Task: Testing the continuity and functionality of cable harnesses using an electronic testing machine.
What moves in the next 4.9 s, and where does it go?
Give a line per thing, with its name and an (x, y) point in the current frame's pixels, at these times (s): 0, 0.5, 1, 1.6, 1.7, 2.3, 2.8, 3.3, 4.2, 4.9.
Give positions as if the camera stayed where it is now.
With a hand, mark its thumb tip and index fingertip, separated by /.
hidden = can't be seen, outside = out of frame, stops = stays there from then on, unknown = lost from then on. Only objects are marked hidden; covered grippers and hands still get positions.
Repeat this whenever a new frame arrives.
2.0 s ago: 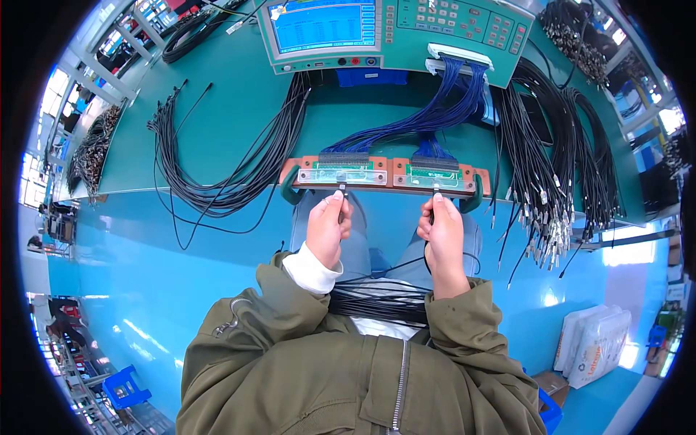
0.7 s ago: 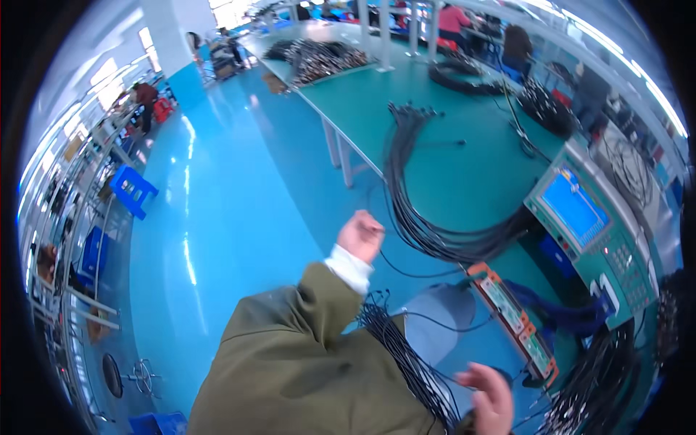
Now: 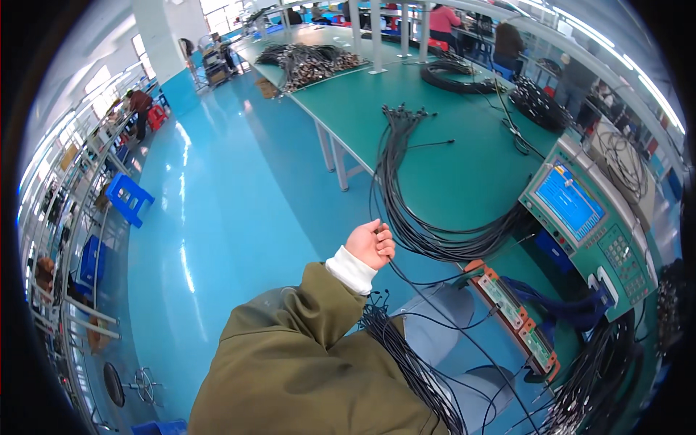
black cable with connectors: (419, 316) (419, 316) (459, 379) (457, 380) (457, 381) (453, 382) (458, 380) (483, 388) (498, 393) hidden
black cable with connectors: (457, 328) (415, 369) (451, 384) (450, 389) (448, 388) (444, 387) (448, 387) (453, 393) (468, 388) (452, 366)
black cable with connectors: (419, 283) (419, 283) (419, 283) (419, 283) (419, 283) (419, 283) (419, 283) (419, 283) (419, 283) (389, 271)
left hand: (379, 222)/(381, 226) (351, 204)/(359, 214) (471, 301)/(469, 312) (484, 322)/(477, 336) (481, 322)/(473, 335) (483, 308)/(477, 321) (484, 308)/(480, 322) (483, 313)/(479, 326) (486, 308)/(482, 321) (373, 235)/(375, 245)
right hand: outside outside (531, 368)/(519, 367) (521, 366)/(511, 370) (522, 365)/(512, 369) (526, 361)/(515, 362) (524, 389)/(524, 381) (539, 431)/(548, 424) outside outside

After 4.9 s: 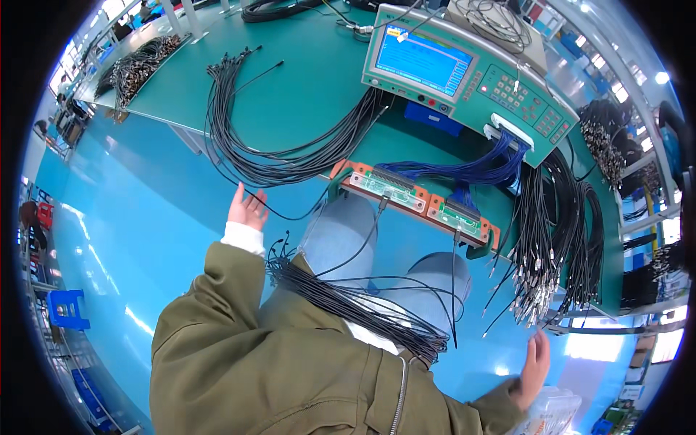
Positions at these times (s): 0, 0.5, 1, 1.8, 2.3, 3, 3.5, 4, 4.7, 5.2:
black cable with connectors: (381, 277) (381, 277) (381, 277) (388, 273) (392, 267) (394, 266) (393, 266) (388, 266) hidden hidden
black cable with connectors: (272, 211) (378, 291) (399, 306) (407, 300) (408, 294) (399, 292) (394, 293) (387, 286) (404, 285) (404, 285)
black cable with connectors: hidden hidden hidden hidden hidden hidden hidden hidden (251, 184) (281, 215)
left hand: (243, 185)/(252, 193) (229, 210)/(238, 229) (178, 185)/(182, 190) (357, 197)/(358, 216) (383, 217)/(387, 231) (380, 202)/(383, 215) (379, 205)/(383, 218) (373, 208)/(375, 215) (239, 172)/(248, 183) (277, 194)/(281, 206)
right hand: (526, 353)/(532, 342) (443, 335)/(448, 310) (558, 363)/(563, 352) (467, 237)/(455, 238) (454, 244)/(442, 249) (459, 239)/(445, 242) (456, 240)/(442, 243) (490, 279)/(494, 272) (509, 325)/(511, 314) (330, 196)/(314, 195)

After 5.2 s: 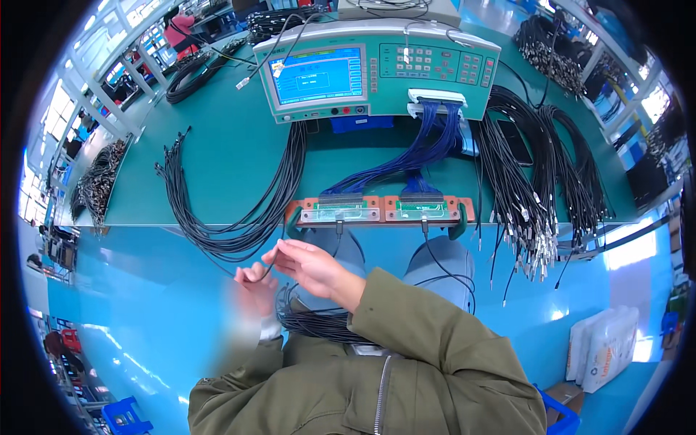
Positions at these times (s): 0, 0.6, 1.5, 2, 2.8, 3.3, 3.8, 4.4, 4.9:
black cable with connectors: (419, 283) (419, 283) (419, 283) (399, 293) (396, 293) (395, 293) (353, 339) hidden hidden
black cable with connectors: (261, 277) (362, 288) (376, 343) (386, 319) (381, 317) (380, 312) (410, 285) stops
black cable with connectors: hidden hidden hidden hidden hidden hidden hidden (248, 269) (278, 296)
left hand: (243, 265)/(250, 274) (202, 228)/(203, 234) (257, 258)/(267, 267) (341, 234)/(352, 246) (335, 235)/(344, 245) (331, 227)/(341, 236) (217, 285)/(219, 285) (238, 275)/(243, 278) (218, 250)/(213, 256)
right hand: (283, 249)/(269, 254) (594, 296)/(561, 330) (485, 257)/(476, 253) (423, 240)/(414, 249) (422, 229)/(413, 238) (429, 230)/(420, 239) (553, 302)/(553, 292) (311, 283)/(304, 281) (383, 344)/(372, 355)

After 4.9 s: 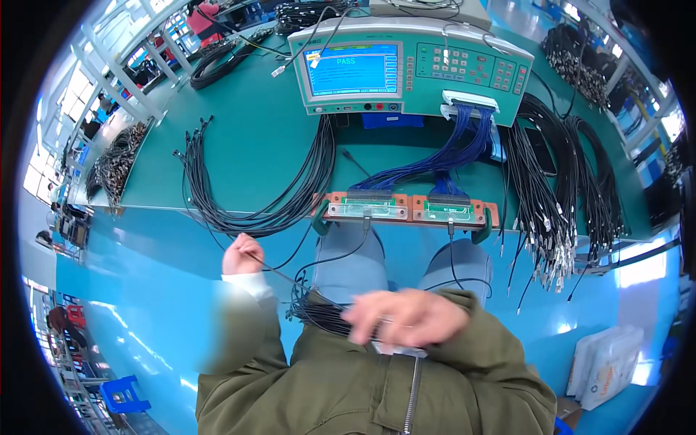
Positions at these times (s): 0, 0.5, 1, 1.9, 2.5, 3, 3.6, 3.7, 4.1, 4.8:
black cable with connectors: (435, 286) (435, 286) (435, 286) (418, 291) (417, 292) (419, 291) (420, 292) (420, 291) (379, 333) hidden
black cable with connectors: (304, 285) (400, 330) (394, 350) (407, 322) (402, 318) (403, 316) (405, 316) (407, 315) (406, 299) (406, 299)
black cable with connectors: (272, 269) (272, 269) (272, 269) (272, 269) (272, 269) (272, 269) (272, 269) (272, 269) (272, 269) (348, 314)
left hand: (243, 233)/(237, 239) (207, 243)/(208, 243) (174, 244)/(181, 240) (374, 239)/(382, 256) (364, 226)/(372, 244) unknown
right hand: (412, 342)/(398, 352) (616, 323)/(611, 326) (612, 331)/(608, 331) (453, 236)/(444, 247) (456, 230)/(444, 237) (455, 228)/(443, 237) (458, 234)/(448, 242) (475, 243)/(472, 240) (584, 334)/(586, 331) (359, 293)/(336, 291)

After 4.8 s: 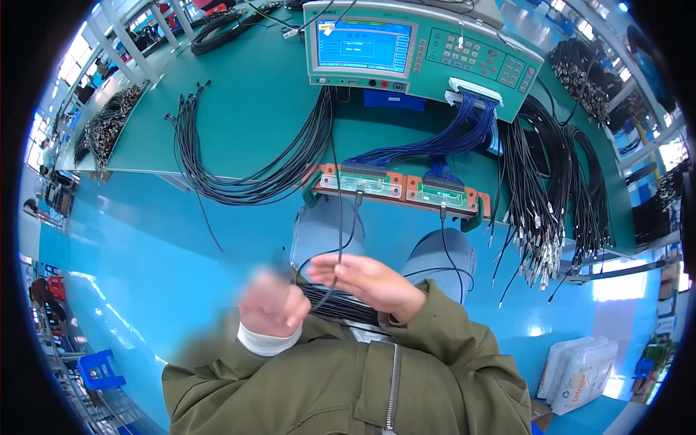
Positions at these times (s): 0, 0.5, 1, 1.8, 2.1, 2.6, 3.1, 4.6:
black cable with connectors: (415, 273) (415, 273) (415, 273) (409, 273) (406, 274) (404, 274) (399, 276) (347, 332)
black cable with connectors: (329, 290) (365, 311) (374, 332) (381, 304) (378, 303) (381, 304) (380, 299) (379, 287)
left hand: (242, 272)/(253, 293) (172, 237)/(173, 246) (185, 233)/(192, 235) (358, 197)/(370, 207) (352, 200)/(364, 212) (354, 211)/(361, 225) (353, 207)/(361, 219) (202, 248)/(205, 246)
right hand: (342, 269)/(318, 266) (599, 312)/(596, 312) (573, 298)/(572, 288) (442, 214)/(432, 225) (435, 225)/(425, 237) (443, 218)/(432, 229) (444, 213)/(433, 223) (546, 342)/(543, 341)

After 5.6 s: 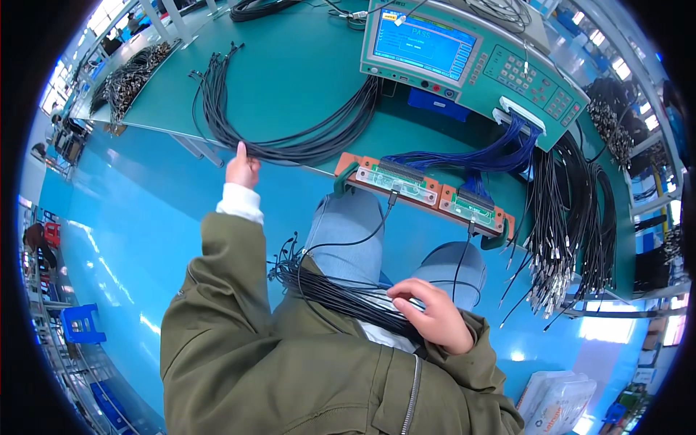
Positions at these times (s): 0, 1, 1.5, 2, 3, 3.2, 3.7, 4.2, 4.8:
black cable with connectors: (375, 285) (375, 285) (375, 285) (375, 285) (386, 293) (387, 293) (390, 295) (343, 325) hidden
black cable with connectors: (250, 156) (341, 298) (398, 321) (399, 323) (405, 301) (405, 303) (405, 302) (390, 287) (390, 287)
left hand: (237, 144)/(252, 163) (174, 197)/(178, 193) (181, 209)/(188, 206) (335, 199)/(344, 215) (383, 210)/(388, 225) (384, 202)/(390, 217) (389, 195)/(394, 209) (249, 227)/(239, 225) (263, 164)/(271, 174)
right hand: (401, 307)/(393, 298) (565, 374)/(539, 387) (573, 363)/(572, 355) (490, 248)/(475, 248) (466, 233)/(455, 239) (470, 230)/(458, 234) (469, 239)/(457, 239) (533, 359)/(537, 352) (469, 319)/(457, 297)

